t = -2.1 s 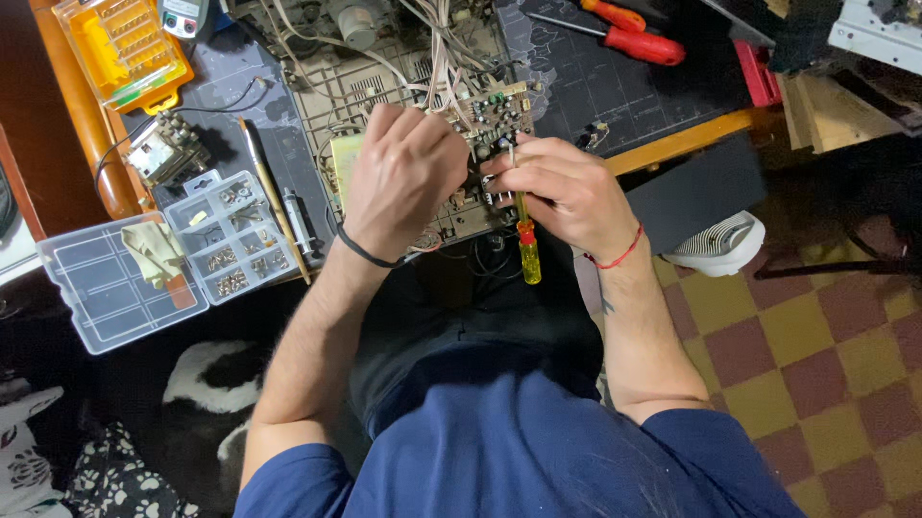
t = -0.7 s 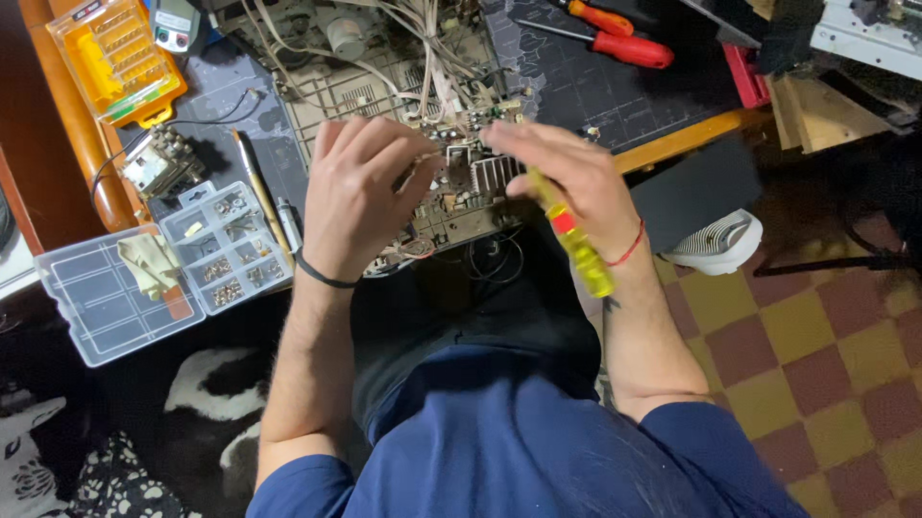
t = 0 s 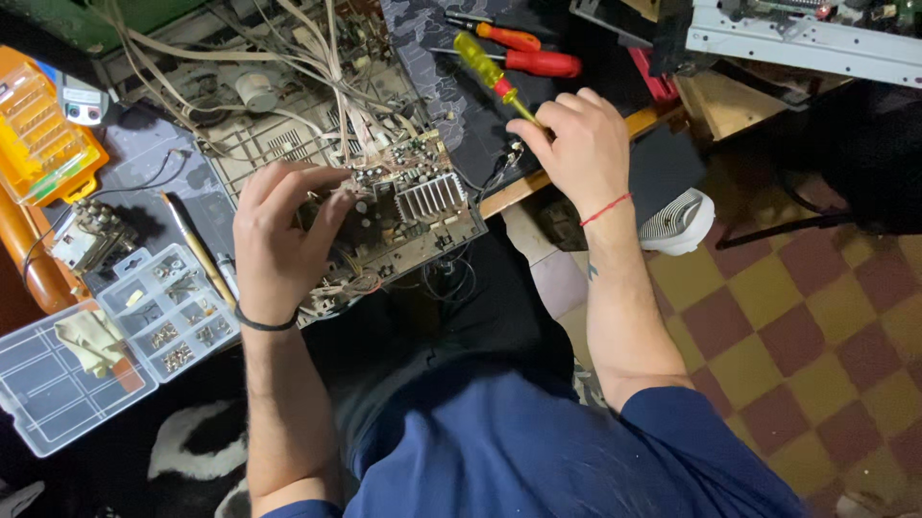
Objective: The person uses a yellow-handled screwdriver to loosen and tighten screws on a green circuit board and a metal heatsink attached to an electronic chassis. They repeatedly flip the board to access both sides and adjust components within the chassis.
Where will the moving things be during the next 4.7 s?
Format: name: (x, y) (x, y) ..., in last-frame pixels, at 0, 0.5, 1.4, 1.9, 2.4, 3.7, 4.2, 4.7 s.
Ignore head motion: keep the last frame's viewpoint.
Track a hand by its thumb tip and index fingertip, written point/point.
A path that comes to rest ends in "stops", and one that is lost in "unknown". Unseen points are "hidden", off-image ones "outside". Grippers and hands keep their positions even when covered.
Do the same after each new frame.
left hand: (350, 188)/(347, 179) (371, 244)/(328, 173) (404, 230)/(345, 158) (416, 234)/(338, 159) (401, 232)/(344, 146) stops
right hand: (509, 121)/(554, 140) (488, 114)/(496, 122) (429, 199)/(400, 190) (396, 177)/(396, 166) (388, 169)/(384, 177) (399, 197)/(392, 169) (392, 187)/(403, 179) (387, 186)/(395, 189)

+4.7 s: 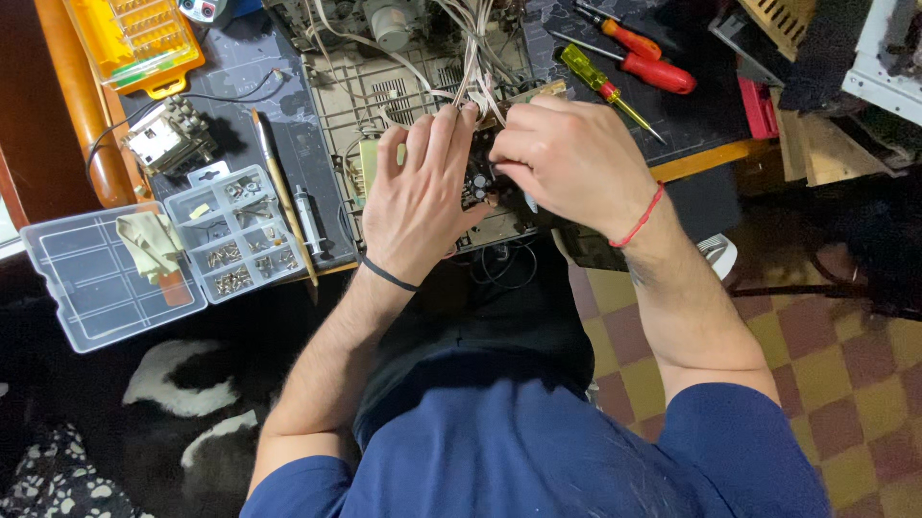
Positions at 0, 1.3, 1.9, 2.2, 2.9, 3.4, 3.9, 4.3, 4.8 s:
left hand: (492, 205)/(465, 104) (489, 205)/(461, 101) (492, 205)/(470, 100) (489, 208)/(477, 104) (507, 184)/(469, 106) (496, 189)/(464, 99) (490, 204)/(471, 104) (495, 203)/(474, 121) (494, 200)/(471, 114)
right hand: (498, 157)/(505, 162) (499, 145)/(506, 150) (521, 172)/(525, 146) (530, 222)/(531, 179) (545, 185)/(534, 175) (573, 177)/(552, 179) (579, 182)/(550, 183) (559, 232)/(564, 186) (643, 134)/(630, 133)

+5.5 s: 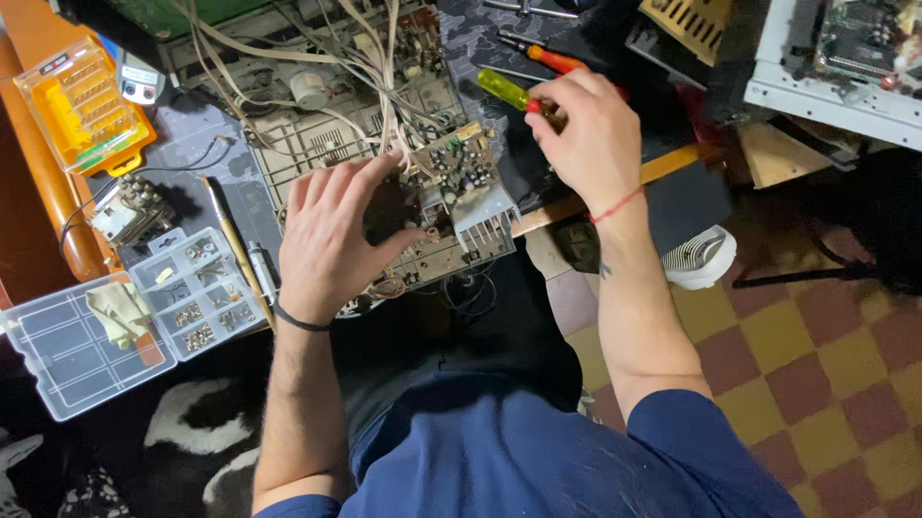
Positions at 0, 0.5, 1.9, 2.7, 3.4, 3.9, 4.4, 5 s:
yellow-handled screwdriver: (534, 107) (539, 131) (528, 133) (499, 125) (495, 125) (475, 92) (469, 126) (463, 159)
left hand: (422, 233)/(393, 156) (415, 231)/(411, 152) (426, 218)/(405, 173) (425, 207)/(408, 172) stops
right hand: (532, 124)/(536, 101) (524, 141)/(536, 120) (490, 133)/(479, 140) (455, 134)/(468, 152) (455, 136)/(465, 153) (437, 103)/(456, 131) (434, 142)/(460, 150) (423, 173)/(448, 159)

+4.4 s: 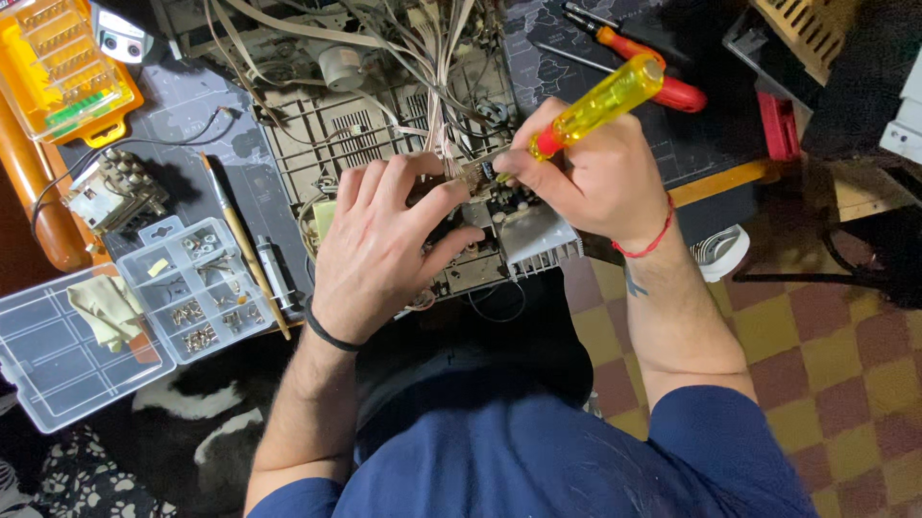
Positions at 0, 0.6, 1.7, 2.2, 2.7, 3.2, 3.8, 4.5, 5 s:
yellow-handled screwdriver: (547, 142) (535, 180) (596, 158) (595, 180) (584, 173) (579, 186) (596, 146) (611, 155) (552, 279)
left hand: (479, 232)/(460, 190) (481, 227)/(460, 187) (481, 229)/(453, 191) (478, 232)/(455, 196) (481, 231)/(455, 194) (480, 234)/(456, 195) (480, 234)/(453, 193) (478, 233)/(453, 195) (460, 195)/(462, 177)
right hand: (505, 160)/(525, 164) (485, 193)/(513, 176) (545, 154)/(546, 174) (563, 166)/(545, 178) (540, 161)/(535, 177) (537, 173)/(527, 182) (552, 142)/(564, 175) (563, 151)/(547, 178) (511, 244)/(512, 239)

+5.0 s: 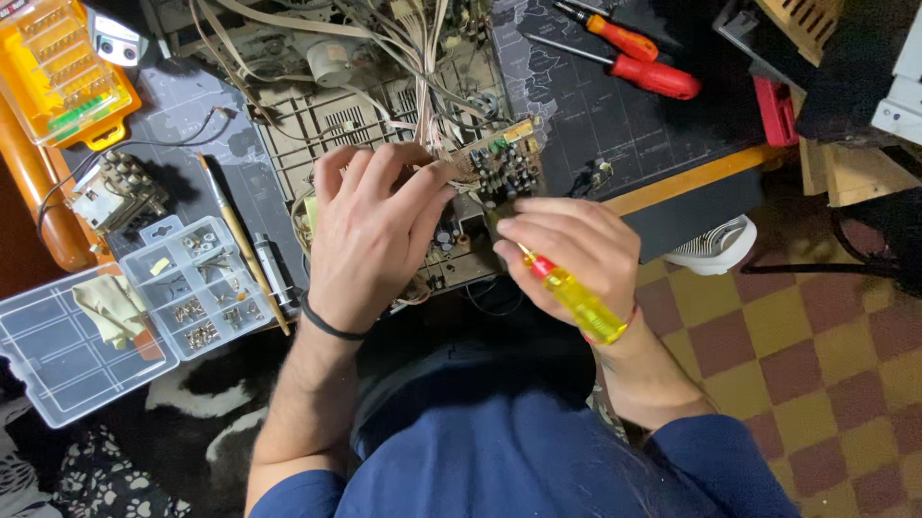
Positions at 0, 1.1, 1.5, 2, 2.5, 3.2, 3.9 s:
yellow-handled screwdriver: (542, 268) (539, 271) (553, 276) (599, 251) (591, 271) (626, 113) (548, 101)
circuit board with metal heatsink: (500, 184) (511, 186) (510, 188) (505, 186) (506, 192) (515, 194) (521, 200)
left hand: (449, 185)/(451, 167) (454, 167)/(461, 178) (470, 171)/(457, 179) (467, 177)/(454, 191) (490, 235)/(467, 170) (528, 256)/(487, 177) (526, 261)/(538, 240)
right hand: (500, 234)/(502, 228) (508, 236)/(509, 233) (515, 242)/(512, 230) (561, 237)/(551, 213) (531, 269)/(548, 237) (611, 131)/(631, 155) (641, 68)/(647, 56)

